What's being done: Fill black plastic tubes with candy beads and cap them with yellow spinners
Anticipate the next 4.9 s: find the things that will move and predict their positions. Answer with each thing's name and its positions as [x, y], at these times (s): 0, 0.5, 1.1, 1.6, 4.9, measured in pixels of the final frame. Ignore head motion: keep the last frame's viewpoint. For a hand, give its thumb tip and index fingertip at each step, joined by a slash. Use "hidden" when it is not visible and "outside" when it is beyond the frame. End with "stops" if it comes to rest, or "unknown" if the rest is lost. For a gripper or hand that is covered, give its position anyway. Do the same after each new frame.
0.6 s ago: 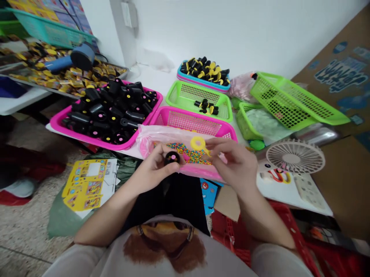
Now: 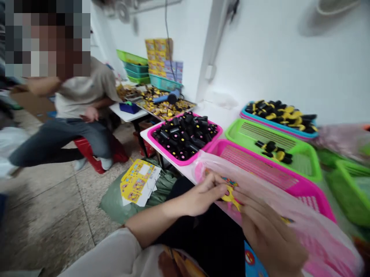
yellow spinner cap: [230, 195] [234, 205] [215, 181] [212, 178] hidden
left hand: [227, 188]/[225, 190] [229, 201]/[231, 198] [215, 166]/[223, 184] [214, 167]/[217, 181] [179, 133]/[177, 124]
right hand: [243, 207]/[231, 207] [241, 220]/[230, 221] [211, 201]/[221, 177] [215, 192]/[211, 175] unknown

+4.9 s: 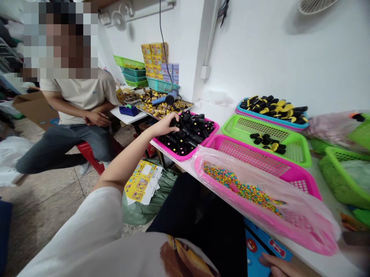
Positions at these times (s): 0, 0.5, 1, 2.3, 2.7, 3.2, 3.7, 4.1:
black tube with yellow dot: hidden hidden [204, 172] [212, 204] [210, 194] [209, 202] [195, 191] [183, 182]
black tube with pink dot: hidden hidden [220, 188] [234, 214] [226, 204] [227, 212] [209, 194] [195, 182]
black tube with pink dot: hidden hidden [209, 158] [253, 219] [245, 210] [221, 194] [202, 181] [189, 172]
left hand: [178, 130]/[177, 122] [175, 130]/[177, 120] [210, 195]/[206, 160] [221, 227]/[227, 200] [222, 219]/[228, 181] [227, 239]/[240, 177] [212, 211]/[216, 169] [201, 192]/[200, 170]

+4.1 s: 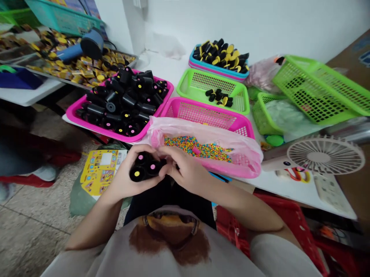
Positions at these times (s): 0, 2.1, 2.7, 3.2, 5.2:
black tube with yellow dot: [137, 174] [153, 145] [168, 138] [165, 138] [163, 139]
black tube with pink dot: [153, 167] [168, 133] [180, 129] [177, 128] [175, 131]
black tube with pink dot: [142, 158] [153, 132] [167, 128] [164, 127] [163, 129]
small pink scoop: [196, 151] [180, 144] [186, 124] [191, 121] hidden
left hand: [162, 174]/[154, 152] [172, 144]/[164, 123] [184, 139]/[176, 125] [181, 138]/[172, 122] [179, 142]/[170, 115]
right hand: [163, 161]/[154, 153] [178, 148]/[169, 145] [193, 123]/[179, 119] [198, 120]/[183, 122] unknown

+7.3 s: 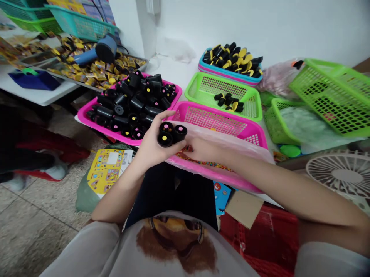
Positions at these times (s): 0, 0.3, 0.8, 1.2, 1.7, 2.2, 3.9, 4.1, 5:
black tube with yellow dot: [165, 138] [174, 142] [183, 136] [182, 136] [167, 139] [170, 145] [172, 146] stops
black tube with pink dot: [180, 132] [188, 137] [191, 133] [187, 133] [181, 134] [183, 138] stops
black tube with pink dot: [166, 128] [175, 132] [180, 128] [178, 129] [168, 129] [171, 134] stops
small pink scoop: hidden [197, 141] [195, 128] [188, 126] [205, 155] stops
left hand: [183, 143]/[175, 114] [189, 147]/[184, 121] [195, 143]/[189, 122] [195, 143]/[189, 122] [184, 143]/[178, 121] [185, 145]/[182, 124] [187, 146]/[183, 127] stops
right hand: [180, 151]/[172, 149] [195, 148]/[189, 142] [198, 132]/[185, 126] [193, 131]/[174, 133] [207, 133]/[198, 125] [192, 128]/[188, 128] [227, 144]/[222, 141] unknown

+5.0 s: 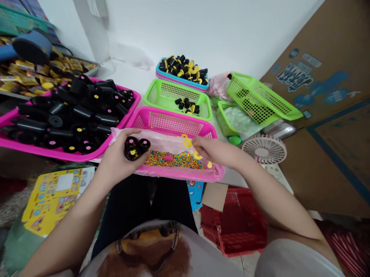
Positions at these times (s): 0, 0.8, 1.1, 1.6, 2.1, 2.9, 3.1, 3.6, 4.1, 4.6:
black tube with yellow dot: [132, 152] [158, 170] [156, 170] [154, 174] [155, 177] [157, 176] [157, 178] [149, 158] [145, 159] [147, 165]
black tube with pink dot: [144, 145] [174, 161] [169, 163] [170, 165] [173, 170] [170, 165] [169, 164] [184, 107] hidden hidden
black tube with pink dot: [131, 142] [160, 156] [157, 157] [157, 160] [160, 163] [157, 162] [157, 162] [156, 146] [157, 150] [162, 156]
yellow spinner cap: [187, 142] [184, 152] [171, 159] [173, 162] [175, 167] [171, 161] [170, 161] [184, 103] hidden hidden
yellow spinner cap: [197, 155] hidden hidden hidden hidden hidden hidden [187, 164] [185, 160] [183, 157]
yellow spinner cap: [208, 164] hidden hidden hidden hidden hidden hidden [191, 165] stops
left hand: [148, 152]/[140, 133] [173, 168]/[170, 144] [172, 171]/[167, 142] [173, 175]/[168, 141] [182, 184]/[173, 142] [170, 174]/[168, 140] [165, 174]/[166, 140] [162, 155]/[158, 138] [165, 158]/[161, 145] [169, 164]/[167, 147]
right hand: [197, 146]/[195, 147] [194, 157]/[186, 152] [182, 165]/[170, 161] [171, 175]/[171, 158] [172, 180]/[173, 163] [170, 163]/[166, 161] [165, 166]/[163, 164] [186, 106]/[187, 100] [190, 159]/[183, 159] [189, 157]/[185, 157]

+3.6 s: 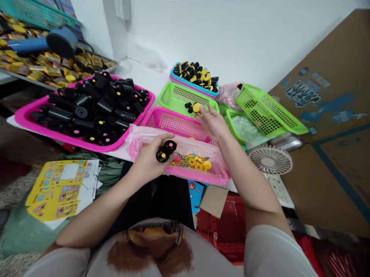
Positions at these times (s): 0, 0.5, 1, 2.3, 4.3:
black tube with yellow dot: [163, 155] [159, 156] [161, 162] [170, 172] [167, 160]
black tube with pink dot: [171, 145] [171, 149] [175, 155] [183, 166] hidden
yellow spinner cap: [198, 165] [197, 161] [195, 158] [190, 163] hidden
left hand: [175, 154]/[173, 138] [179, 157]/[175, 145] [183, 163]/[180, 147] [193, 173]/[183, 144] [179, 163]/[173, 159]
right hand: [199, 110]/[200, 105] [197, 162]/[190, 160] [197, 159]/[194, 158] [185, 175]/[192, 161] unknown

